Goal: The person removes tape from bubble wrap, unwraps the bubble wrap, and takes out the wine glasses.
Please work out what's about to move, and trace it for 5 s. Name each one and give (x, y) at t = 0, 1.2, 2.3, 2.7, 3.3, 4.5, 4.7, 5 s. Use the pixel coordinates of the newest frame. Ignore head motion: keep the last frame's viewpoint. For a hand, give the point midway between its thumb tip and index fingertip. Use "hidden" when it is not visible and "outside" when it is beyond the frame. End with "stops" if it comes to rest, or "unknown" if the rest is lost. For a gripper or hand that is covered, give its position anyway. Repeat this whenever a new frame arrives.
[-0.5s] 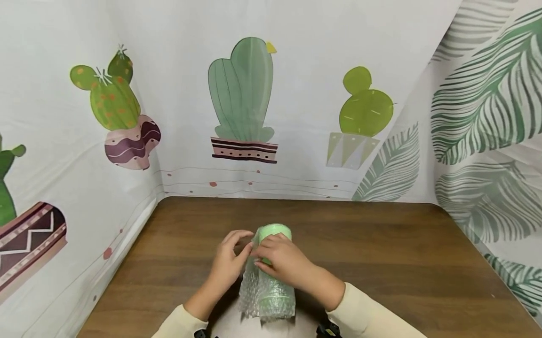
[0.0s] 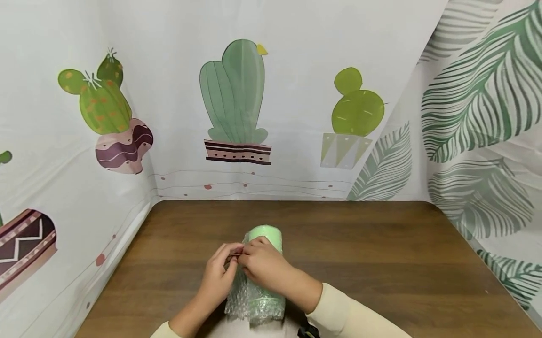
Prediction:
clear bubble wrap sheet: (254, 292) (253, 290) (255, 287) (256, 286) (258, 286) (259, 283) stops
left hand: (243, 252) (243, 259) (247, 257) (247, 260) (248, 256) (249, 261) (249, 260) unknown
right hand: (243, 266) (243, 256) (246, 259) (247, 259) (248, 259) (253, 258) stops

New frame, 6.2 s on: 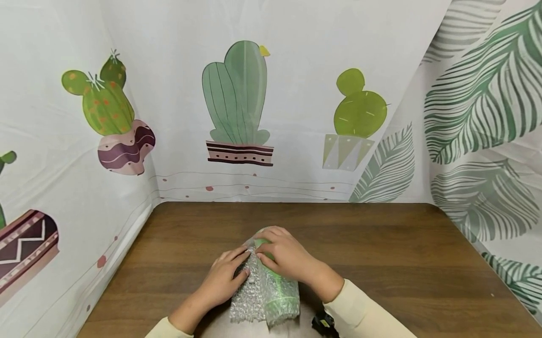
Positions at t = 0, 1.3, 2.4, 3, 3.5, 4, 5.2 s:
green plastic wine glass: (277, 269) (280, 267) (285, 267) (286, 266) (289, 266) (290, 266) (294, 265)
right hand: (259, 257) (265, 256) (272, 252) (275, 252) (277, 251) (279, 250) (285, 250)

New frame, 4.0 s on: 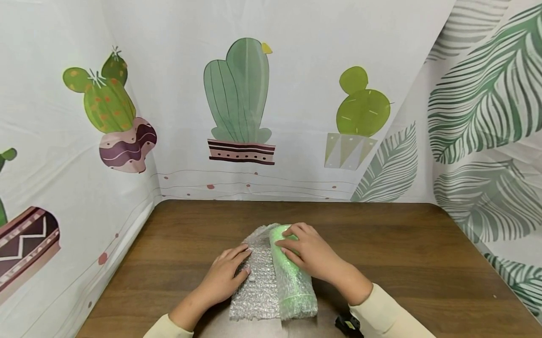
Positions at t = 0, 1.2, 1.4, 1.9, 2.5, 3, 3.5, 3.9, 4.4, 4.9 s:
green plastic wine glass: (291, 265) (295, 264) (296, 265) (298, 264) (302, 264) (303, 265) (304, 264) (308, 263) (311, 263) (313, 262)
right hand: (280, 249) (286, 249) (286, 249) (288, 249) (294, 248) (295, 248) (295, 249) (299, 248) (302, 247) (303, 248)

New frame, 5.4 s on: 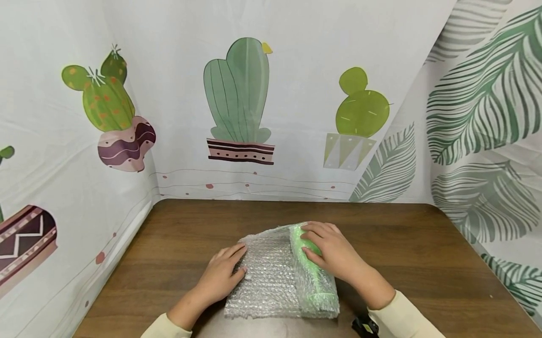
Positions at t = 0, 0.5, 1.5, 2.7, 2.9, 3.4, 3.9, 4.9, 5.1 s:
clear bubble wrap sheet: (279, 273) (279, 273) (276, 272) (273, 271) (273, 271) (272, 269) stops
left hand: (248, 258) (245, 257) (240, 255) (234, 253) (233, 253) (230, 251) (229, 251) (223, 249) (222, 249)

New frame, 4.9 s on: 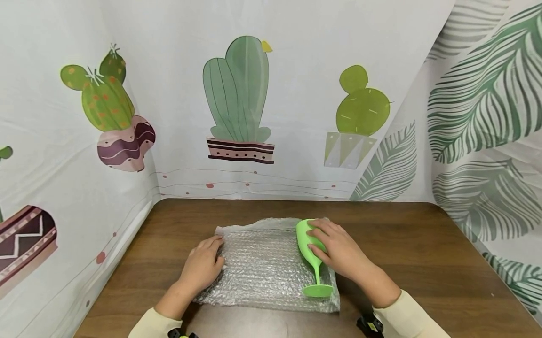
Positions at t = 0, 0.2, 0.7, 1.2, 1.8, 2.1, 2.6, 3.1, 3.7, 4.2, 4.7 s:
green plastic wine glass: (313, 256) (314, 256) (314, 255) (316, 254) (317, 253) (318, 253) (319, 253) (321, 253) (326, 254) (328, 254) (334, 255)
right hand: (310, 242) (311, 242) (310, 241) (311, 242) (312, 240) (312, 239) (315, 237) (317, 236) (321, 234) (327, 235) (336, 234)

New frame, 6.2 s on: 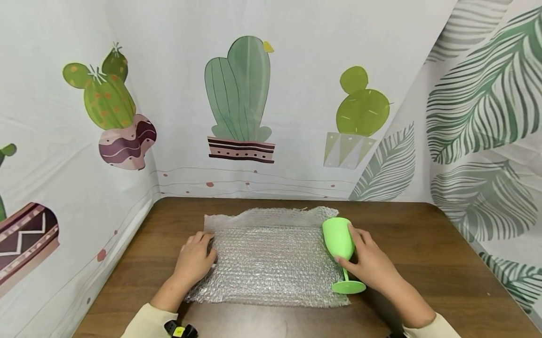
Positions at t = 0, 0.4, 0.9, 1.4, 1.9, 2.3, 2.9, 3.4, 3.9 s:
green plastic wine glass: (342, 253) (343, 255) (348, 255) (347, 253) (348, 249) (349, 242) (357, 229) (364, 219) (363, 214)
right hand: (346, 242) (352, 246) (353, 249) (356, 250) (359, 250) (359, 256) (360, 247) (361, 233) (360, 224)

